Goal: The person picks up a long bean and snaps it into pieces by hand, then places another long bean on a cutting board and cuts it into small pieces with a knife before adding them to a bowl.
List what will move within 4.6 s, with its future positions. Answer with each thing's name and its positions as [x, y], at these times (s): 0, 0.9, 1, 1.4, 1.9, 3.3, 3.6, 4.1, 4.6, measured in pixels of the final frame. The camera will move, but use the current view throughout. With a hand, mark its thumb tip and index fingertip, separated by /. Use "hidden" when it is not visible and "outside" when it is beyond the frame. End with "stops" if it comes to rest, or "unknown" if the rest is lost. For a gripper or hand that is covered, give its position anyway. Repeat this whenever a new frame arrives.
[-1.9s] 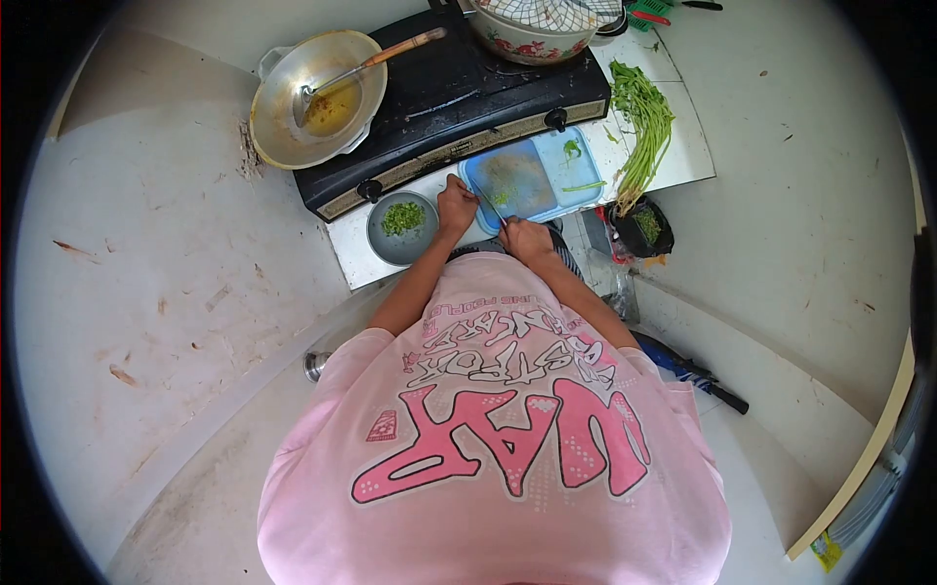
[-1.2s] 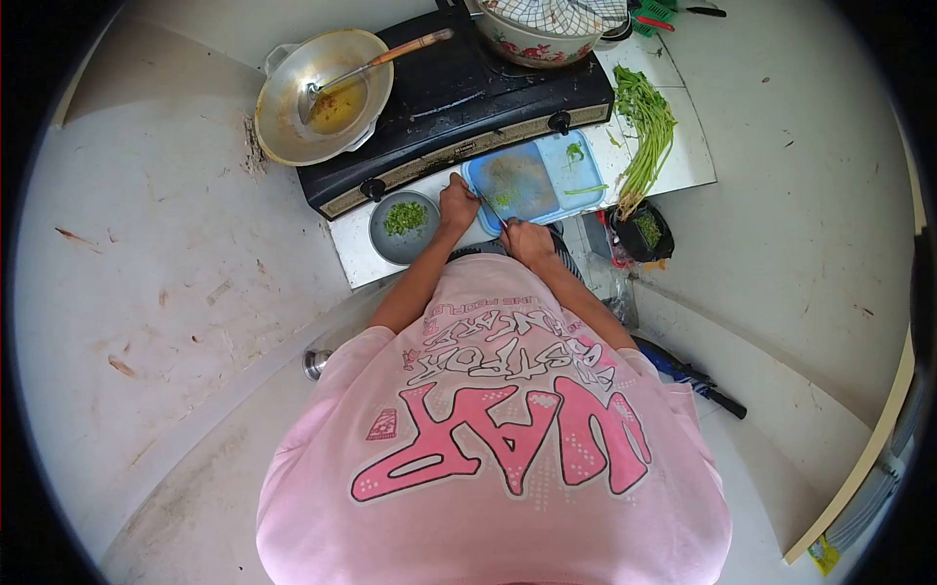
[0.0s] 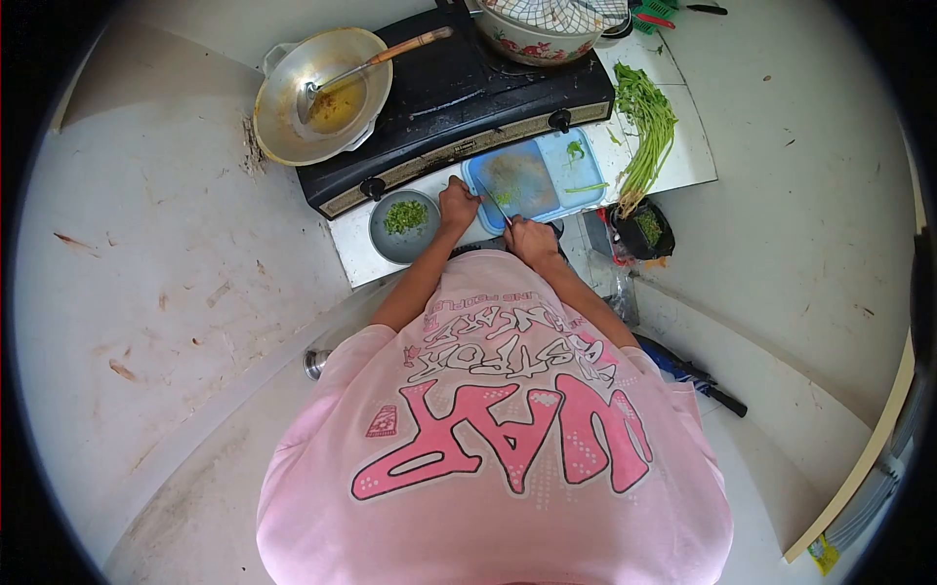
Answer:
kitchen knife: [499, 208] [516, 206] [516, 199] [518, 200] [529, 204] [543, 207] [566, 200] [633, 211] [646, 208]
left hand: [482, 199]/[464, 192] [472, 191]/[474, 186] [477, 193]/[481, 181] [497, 216]/[522, 190] [489, 207]/[502, 172] [493, 209]/[495, 178] [520, 204]/[520, 184] [594, 191]/[597, 178] [602, 186]/[601, 177]
right hand: [507, 229]/[520, 230] [529, 226]/[541, 221] [531, 217]/[541, 212] [529, 212]/[539, 205] [548, 226]/[560, 223] [557, 225]/[564, 227] [578, 217]/[580, 235] [636, 229]/[626, 238] [651, 227]/[640, 235]

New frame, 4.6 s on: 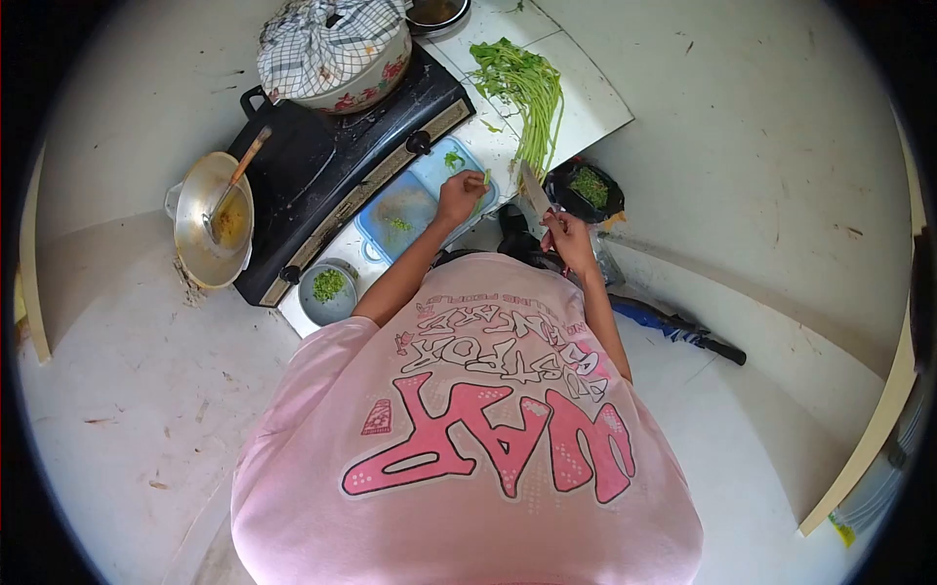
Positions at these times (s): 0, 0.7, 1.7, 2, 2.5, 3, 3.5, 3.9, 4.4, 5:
kitchen knife: [537, 196] [439, 168] [404, 227] [404, 231] [396, 227] [420, 242] [418, 253] [416, 253] [412, 250] [409, 247]
green long bean stalk: [486, 180] [416, 195] [378, 269] [369, 265] [379, 250] [392, 241] stops
left hand: [486, 189]/[484, 180] [410, 191]/[402, 187] [376, 277]/[374, 268] [367, 273]/[365, 265] [374, 260]/[373, 253] [382, 251]/[385, 240] stops
right hand: [546, 215]/[542, 226] [461, 180]/[465, 194] [423, 216]/[420, 209] [424, 224]/[421, 216] [415, 229]/[416, 220] [439, 255]/[445, 246] [431, 268]/[440, 261] [426, 272]/[443, 268] stops

